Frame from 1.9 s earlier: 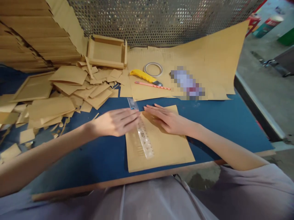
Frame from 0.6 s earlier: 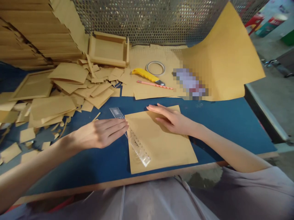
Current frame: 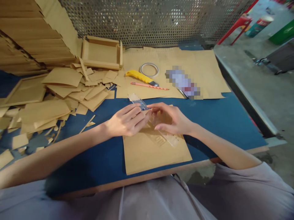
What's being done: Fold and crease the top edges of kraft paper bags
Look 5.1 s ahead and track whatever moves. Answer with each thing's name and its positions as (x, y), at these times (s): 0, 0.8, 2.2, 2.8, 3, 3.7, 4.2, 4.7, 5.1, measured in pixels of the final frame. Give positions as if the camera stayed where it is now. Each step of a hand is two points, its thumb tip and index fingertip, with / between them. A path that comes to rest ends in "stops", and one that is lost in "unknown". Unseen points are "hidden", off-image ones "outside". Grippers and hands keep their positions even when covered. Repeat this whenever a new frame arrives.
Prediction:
clear plastic ruler: (155, 120) (164, 118) (180, 106) (140, 97) stops
square kraft paper bag: (155, 141) (153, 142) (152, 142) (151, 144) (147, 142) (148, 140) (145, 145) stops
left hand: (144, 116)/(151, 117) (145, 127)/(147, 119) (141, 123)/(140, 113) (139, 119)/(139, 119) (137, 115)/(138, 114) (140, 118)/(137, 116) (139, 121)/(136, 118) (143, 117)/(147, 112) (142, 117)/(147, 113)
right hand: (152, 130)/(147, 109) (162, 117)/(156, 112) (170, 100)/(176, 105) (136, 87)/(136, 81) (147, 110)/(146, 109) (154, 116)/(154, 112) (154, 118)/(159, 115) (154, 119)/(148, 116) (153, 120)/(146, 116)

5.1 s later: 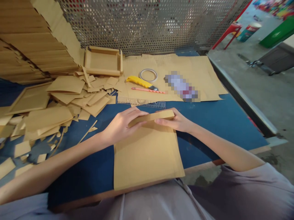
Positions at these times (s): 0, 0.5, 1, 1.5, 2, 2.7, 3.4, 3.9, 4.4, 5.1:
square kraft paper bag: (147, 150) (146, 150) (143, 151) (143, 152) (141, 153) (140, 154) (152, 146) (155, 148) (155, 147) (155, 149)
left hand: (144, 121)/(148, 116) (149, 120)/(155, 113) (148, 118)/(150, 114) (147, 119)/(151, 119) (148, 119)/(151, 122) (150, 117)/(149, 121) (146, 120)/(145, 120) (148, 122)/(149, 119) (139, 124)/(139, 118) (139, 123)/(138, 124)
right hand: (155, 123)/(148, 119) (154, 123)/(146, 119) (157, 116)/(153, 107) (157, 119)/(154, 118) (157, 117)/(156, 117) (154, 121)/(152, 117) (162, 110)/(159, 108) (155, 118)/(156, 121) (158, 117)/(157, 120) (159, 119)/(158, 121)

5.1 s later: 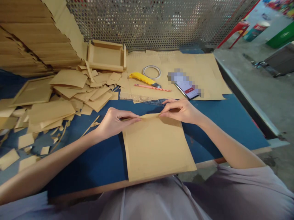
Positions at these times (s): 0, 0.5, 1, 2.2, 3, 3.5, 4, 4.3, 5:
square kraft paper bag: (157, 145) (159, 147) (158, 149) (156, 149) (156, 146) (157, 146) (159, 149) (163, 150) (163, 147)
left hand: (141, 119)/(140, 120) (143, 121)/(144, 121) (147, 122)/(147, 122) (147, 120)/(147, 122) (143, 120)/(141, 116) (137, 120)/(137, 119) (138, 120)/(138, 122) (142, 121)/(142, 124) (137, 119)/(136, 121)
right hand: (161, 116)/(160, 118) (152, 119)/(149, 121) (150, 121)/(148, 122) (154, 120)/(152, 122) (156, 117)/(155, 120) (157, 117)/(156, 119) (156, 119)/(157, 122) (151, 120)/(152, 122) (152, 117)/(154, 120)

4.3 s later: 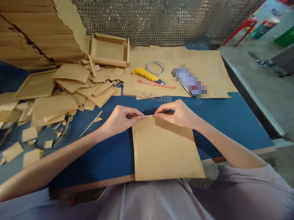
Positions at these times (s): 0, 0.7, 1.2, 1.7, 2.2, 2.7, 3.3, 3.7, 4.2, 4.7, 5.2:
square kraft paper bag: (166, 146) (166, 144) (164, 143) (163, 143) (163, 143) (162, 142) (152, 108) (155, 122) (155, 127) (154, 132) (149, 139)
left hand: (145, 117)/(145, 120) (140, 115)/(139, 118) (143, 128)/(148, 122) (144, 127)/(147, 123) (146, 128)/(153, 120) (149, 115)/(150, 113) (132, 93)/(130, 93) (135, 100)/(134, 105) (135, 106)/(133, 111) (148, 103)/(145, 104) (154, 105)/(151, 105)
right hand: (154, 117)/(155, 118) (156, 113)/(157, 116) (151, 114)/(150, 112) (165, 123)/(156, 112) (167, 120)/(157, 112) (176, 113)/(177, 113) (170, 94)/(173, 81) (171, 92)/(165, 96) (170, 95)/(167, 97) (166, 100)/(171, 105) (164, 103)/(163, 101)

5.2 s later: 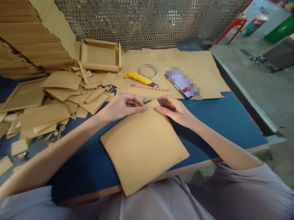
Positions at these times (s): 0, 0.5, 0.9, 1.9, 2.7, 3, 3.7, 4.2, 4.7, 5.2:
square kraft paper bag: (143, 145) (147, 145) (147, 147) (146, 148) (146, 152) (146, 154) (147, 152) (146, 152) (145, 154) (145, 147)
left hand: (147, 111)/(144, 110) (150, 113)/(147, 114) (151, 113)/(151, 114) (150, 111)/(149, 116) (153, 114)/(151, 116) (153, 115)/(151, 118) (153, 115)/(150, 118) (152, 115)/(150, 117) (154, 114)/(150, 115) (145, 114)/(145, 116)
right hand: (156, 108)/(156, 106) (157, 108)/(157, 107) (154, 110)/(154, 112) (155, 105)/(159, 112) (152, 113)/(154, 114) (153, 112)/(152, 113) (153, 112)/(154, 114) (156, 109)/(157, 113) (154, 109)/(157, 112) (165, 95)/(162, 105)

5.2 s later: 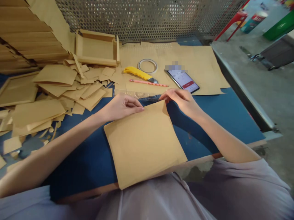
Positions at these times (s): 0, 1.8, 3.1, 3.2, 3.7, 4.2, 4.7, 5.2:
square kraft paper bag: (144, 144) (157, 147) (161, 151) (162, 153) (161, 151) (151, 150) (153, 147) (153, 147)
left hand: (144, 111)/(144, 112) (136, 115)/(136, 116) (140, 119)/(137, 123) (139, 119)/(135, 124) (138, 120)/(137, 121) (124, 122)/(124, 123) (131, 128)/(139, 122) (139, 133)/(146, 122)
right hand: (165, 91)/(161, 101) (153, 114)/(153, 116) (145, 119)/(146, 121) (146, 119)/(147, 122) (146, 119)/(147, 120) (165, 114)/(168, 117) (161, 105)/(167, 107) (147, 102)/(148, 99)

